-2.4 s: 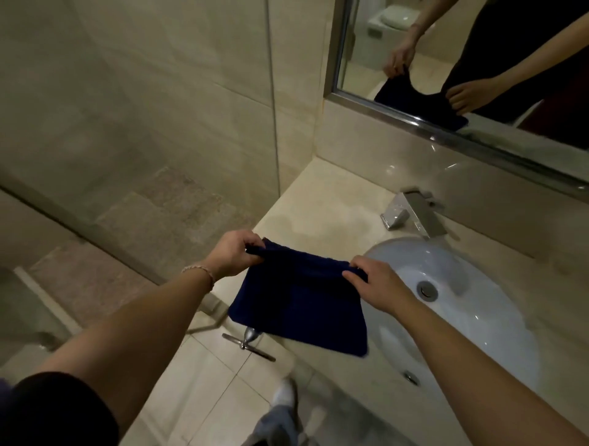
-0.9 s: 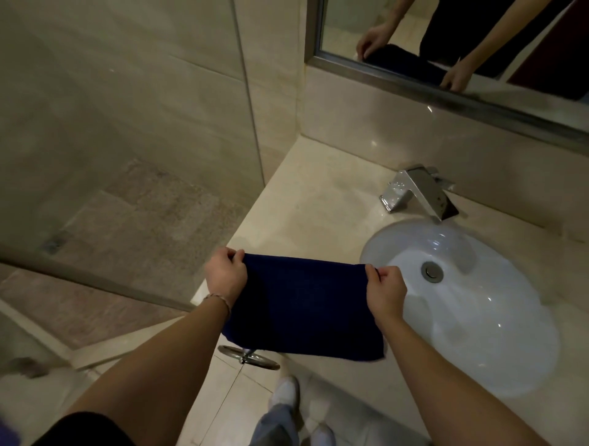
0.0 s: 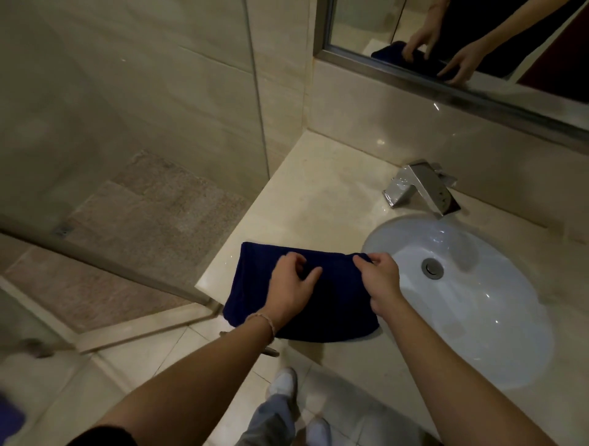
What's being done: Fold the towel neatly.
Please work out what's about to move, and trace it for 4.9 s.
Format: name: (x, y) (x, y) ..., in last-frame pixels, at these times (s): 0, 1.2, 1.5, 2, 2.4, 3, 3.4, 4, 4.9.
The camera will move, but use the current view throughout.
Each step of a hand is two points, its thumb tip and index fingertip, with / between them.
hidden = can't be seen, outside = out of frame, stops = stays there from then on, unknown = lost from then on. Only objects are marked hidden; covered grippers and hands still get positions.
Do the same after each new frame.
dark blue towel: (308, 294) (282, 287) (264, 291) (268, 288) (281, 278) (278, 284) (276, 287) (298, 279) (371, 282)
left hand: (318, 270)/(307, 262) (279, 287)/(290, 292) (222, 280)/(235, 284) (235, 281)/(230, 278) (289, 287)/(276, 277) (240, 270)/(238, 286) (238, 277)/(228, 273) (325, 310)/(286, 255) (352, 299)/(355, 277)
right hand: (356, 257)/(361, 258) (316, 259)/(315, 257) (257, 243)/(264, 228) (290, 253)/(291, 252) (313, 250)/(317, 255) (314, 244)/(317, 250) (306, 252)/(313, 265) (325, 261)/(325, 274) (393, 285)/(418, 249)

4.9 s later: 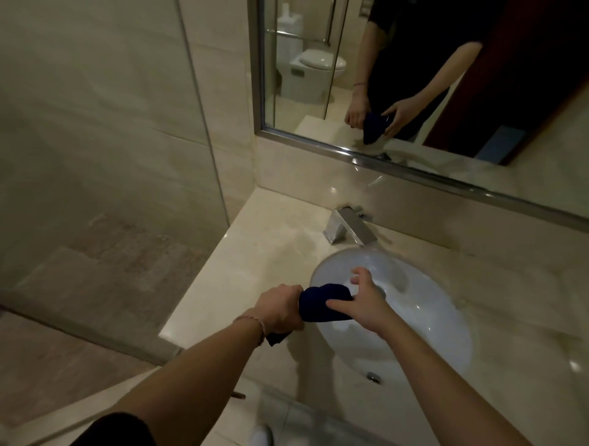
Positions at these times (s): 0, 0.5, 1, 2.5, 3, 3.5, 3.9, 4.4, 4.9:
dark blue towel: (313, 305) (341, 305) (397, 302) (426, 256) (431, 268) (413, 295) (400, 288) (379, 297) (367, 279)
left hand: (300, 324)/(302, 304) (331, 305)/(338, 284) (382, 295)/(388, 287) (423, 241)/(421, 241) (430, 249)/(429, 259) (418, 286)/(426, 291) (397, 265)/(403, 290) (398, 265)/(386, 282) (355, 240)/(359, 242)
right hand: (327, 303)/(345, 273) (339, 323)/(340, 311) (401, 328)/(399, 309) (428, 253)/(439, 250) (432, 246)/(429, 250) (409, 272)/(425, 274) (410, 264)/(420, 250) (405, 258)/(407, 281) (389, 259)/(382, 282)

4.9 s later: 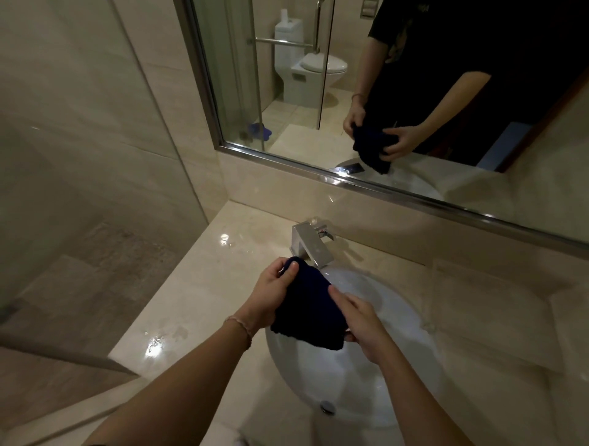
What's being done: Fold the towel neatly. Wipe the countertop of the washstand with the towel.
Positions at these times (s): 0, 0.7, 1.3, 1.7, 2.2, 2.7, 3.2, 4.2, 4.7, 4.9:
dark blue towel: (308, 306) (259, 307) (205, 340) (210, 337) (188, 351) (189, 348) (194, 318) (199, 363) (215, 390) (199, 383)
left hand: (296, 263)/(303, 265) (236, 263)/(228, 269) (165, 298)/(165, 296) (181, 315)/(172, 306) (160, 338)/(164, 314) (143, 319)/(143, 307) (161, 300)/(166, 281) (171, 352)/(165, 326) (192, 377)/(188, 347) (170, 370)/(165, 346)
right hand: (330, 286)/(328, 309) (266, 287)/(278, 284) (211, 301)/(244, 308) (187, 339)/(204, 315) (183, 344)/(199, 333) (159, 357)/(169, 329) (168, 324)/(174, 305) (194, 364)/(208, 339) (208, 397)/(221, 368) (183, 389)/(195, 362)

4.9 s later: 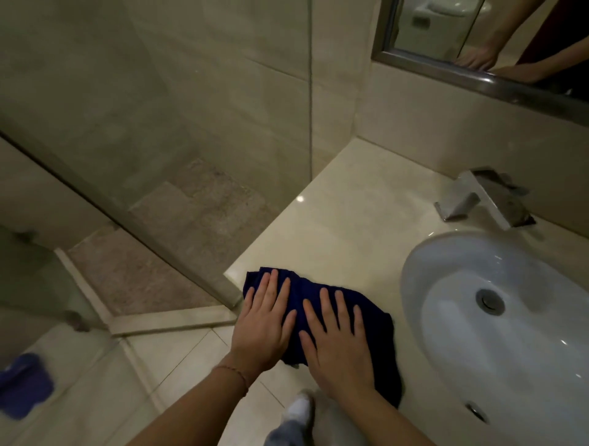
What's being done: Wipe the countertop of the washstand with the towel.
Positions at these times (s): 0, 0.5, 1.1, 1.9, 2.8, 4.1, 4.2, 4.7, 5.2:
dark blue towel: (320, 329) (306, 288) (342, 233) (378, 178) (345, 229) (330, 308) (330, 298) (347, 230) (365, 187)
left hand: (292, 306)/(284, 279) (288, 260)/(283, 236) (339, 206)/(337, 186) (376, 158)/(374, 144) (342, 210)/(338, 190) (325, 282)/(324, 251) (326, 273)/(326, 244) (344, 208)/(341, 188) (360, 166)/(357, 152)
right hand: (306, 331)/(314, 306) (300, 287)/(305, 265) (344, 226)/(351, 214) (384, 168)/(391, 157) (351, 223)/(359, 206) (333, 304)/(342, 278) (333, 295)/(343, 271) (350, 225)/(357, 207) (367, 177)/(372, 163)

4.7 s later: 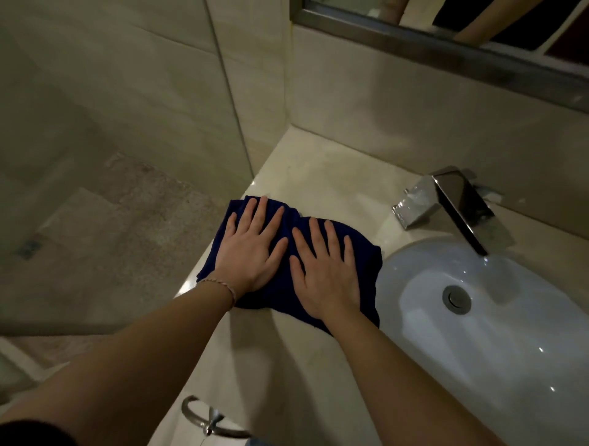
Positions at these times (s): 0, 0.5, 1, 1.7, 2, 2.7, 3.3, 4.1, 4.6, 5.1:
dark blue towel: (292, 262) (309, 196) (301, 217) (306, 407) outside outside outside outside outside outside
left hand: (284, 236)/(278, 204) (299, 171)/(292, 148) (286, 194)/(281, 169) (288, 382)/(283, 331) outside/(343, 383) outside outside outside outside outside
right hand: (295, 257)/(300, 227) (308, 185)/(313, 163) (301, 210)/(310, 185) (308, 409)/(314, 360) outside/(374, 426) outside outside outside outside outside

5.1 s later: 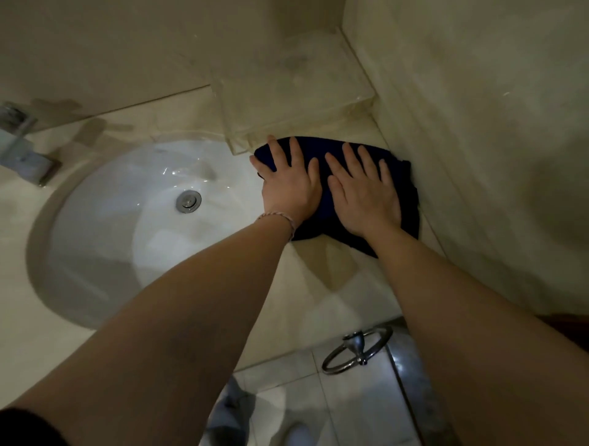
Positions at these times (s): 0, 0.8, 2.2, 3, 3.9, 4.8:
dark blue towel: (337, 191) (330, 280) (341, 204) (342, 215) (339, 200) (332, 179)
left hand: (311, 166)/(300, 170) (313, 260)/(300, 225) (320, 178)/(298, 152) (320, 192)/(299, 164) (318, 178)/(294, 154) (311, 161)/(286, 140)
right hand: (334, 176)/(334, 151) (333, 276)/(336, 242) (340, 186)/(337, 161) (343, 202)/(339, 173) (339, 182)/(333, 158) (332, 162)/(326, 140)

